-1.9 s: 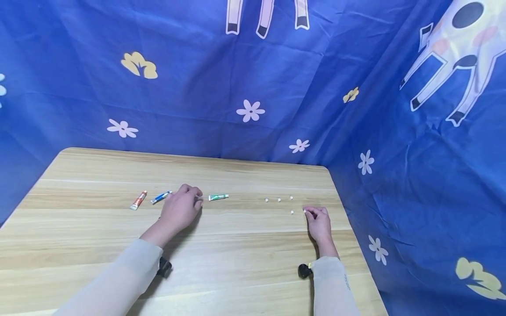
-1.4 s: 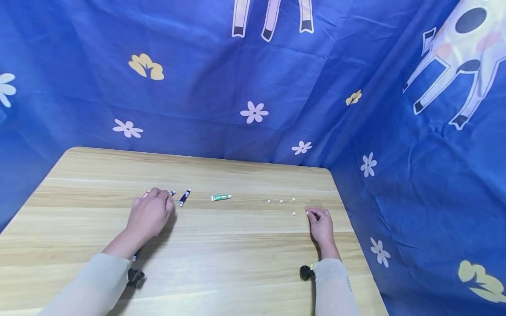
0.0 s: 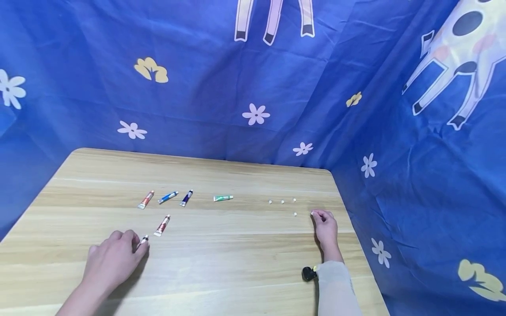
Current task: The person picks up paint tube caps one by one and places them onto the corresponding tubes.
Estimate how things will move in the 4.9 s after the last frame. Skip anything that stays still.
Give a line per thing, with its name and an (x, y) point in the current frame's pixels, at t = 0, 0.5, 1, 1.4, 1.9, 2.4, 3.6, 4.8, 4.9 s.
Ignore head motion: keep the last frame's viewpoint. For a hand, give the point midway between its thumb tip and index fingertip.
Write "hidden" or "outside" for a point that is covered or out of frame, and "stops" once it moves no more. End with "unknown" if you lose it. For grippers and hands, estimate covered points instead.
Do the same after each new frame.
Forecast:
dark blue paint tube: (142, 244) (139, 248) (131, 243) (132, 238) (130, 232) (130, 231) (143, 229) (149, 230) (149, 230)
small white cap: (311, 213) (313, 214) (319, 214) (324, 216) (327, 218) (327, 217) (315, 218) (308, 218) (308, 218)
left hand: (127, 243) (122, 252) (117, 245) (118, 240) (113, 235) (111, 235) (121, 236) (127, 235) (127, 236)
right hand: (301, 213) (302, 213) (307, 213) (311, 215) (315, 216) (315, 215) (303, 218) (296, 217) (296, 217)

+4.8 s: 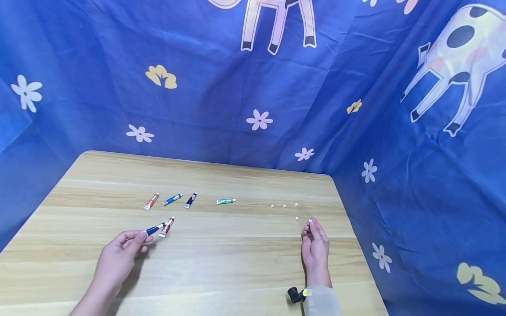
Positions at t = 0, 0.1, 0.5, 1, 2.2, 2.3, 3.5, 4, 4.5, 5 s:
dark blue paint tube: (153, 230) (154, 230) (156, 231) (165, 231) (181, 229) (182, 230) (194, 229) (200, 230) (203, 230) (208, 228)
small white cap: (310, 221) (309, 221) (306, 222) (302, 222) (288, 223) (287, 222) (277, 223) (274, 222) (271, 223) (266, 224)
left hand: (132, 235) (133, 236) (135, 235) (141, 237) (158, 235) (160, 235) (172, 235) (177, 234) (180, 234) (185, 232)
right hand: (298, 220) (297, 220) (294, 221) (290, 221) (276, 222) (275, 222) (264, 223) (262, 223) (258, 224) (253, 224)

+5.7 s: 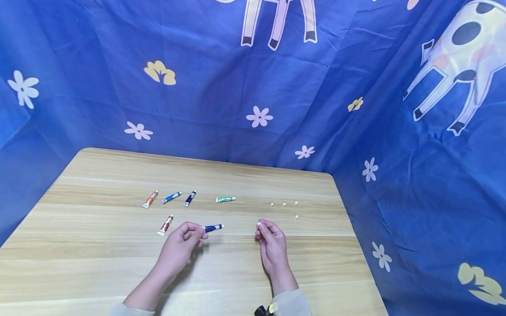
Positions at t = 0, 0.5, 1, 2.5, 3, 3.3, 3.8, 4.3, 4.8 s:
dark blue paint tube: (212, 228) (214, 229) (218, 229) (221, 234) (220, 235) (220, 235) stops
small white cap: (259, 224) (255, 225) (246, 227) (233, 233) (230, 234) (230, 235) (232, 236) stops
left hand: (189, 232) (191, 233) (195, 233) (199, 237) stops
right hand: (246, 224) (242, 226) (234, 229) (218, 234) (216, 234) (216, 235) (218, 237) stops

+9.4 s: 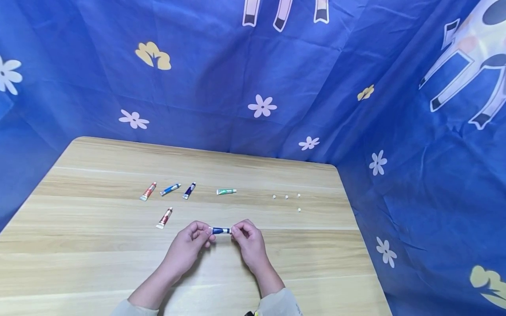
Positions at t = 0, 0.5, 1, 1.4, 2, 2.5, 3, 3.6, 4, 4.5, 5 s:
dark blue paint tube: (221, 231) (223, 231) (223, 232) (223, 236) (220, 242) (217, 242) (218, 240) (222, 231) (223, 224) (223, 219) (223, 215)
small white cap: (232, 230) (233, 231) (234, 232) (234, 233) (232, 237) (228, 238) (229, 237) (232, 229) (234, 223) (232, 218) (232, 215)
left hand: (197, 233) (199, 234) (200, 235) (201, 240) (203, 245) (200, 247) (202, 242) (205, 234) (205, 227) (204, 222) (204, 218)
right hand: (216, 231) (219, 233) (219, 234) (219, 236) (217, 238) (214, 241) (215, 240) (221, 235) (233, 230) (259, 223) (282, 218)

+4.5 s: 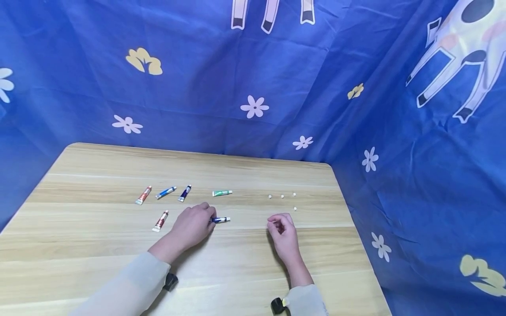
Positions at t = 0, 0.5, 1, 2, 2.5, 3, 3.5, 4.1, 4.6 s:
dark blue paint tube: (219, 220) (219, 216) (222, 210) (222, 203) stops
small white cap: (229, 219) (228, 216) (230, 209) (230, 202) (229, 199) stops
left hand: (200, 223) (201, 220) (204, 211) (204, 204) (204, 199) (184, 203) (157, 216) (151, 221) (151, 223)
right hand: (255, 223) (278, 218) (288, 213) (287, 205) (287, 206) (285, 205) stops

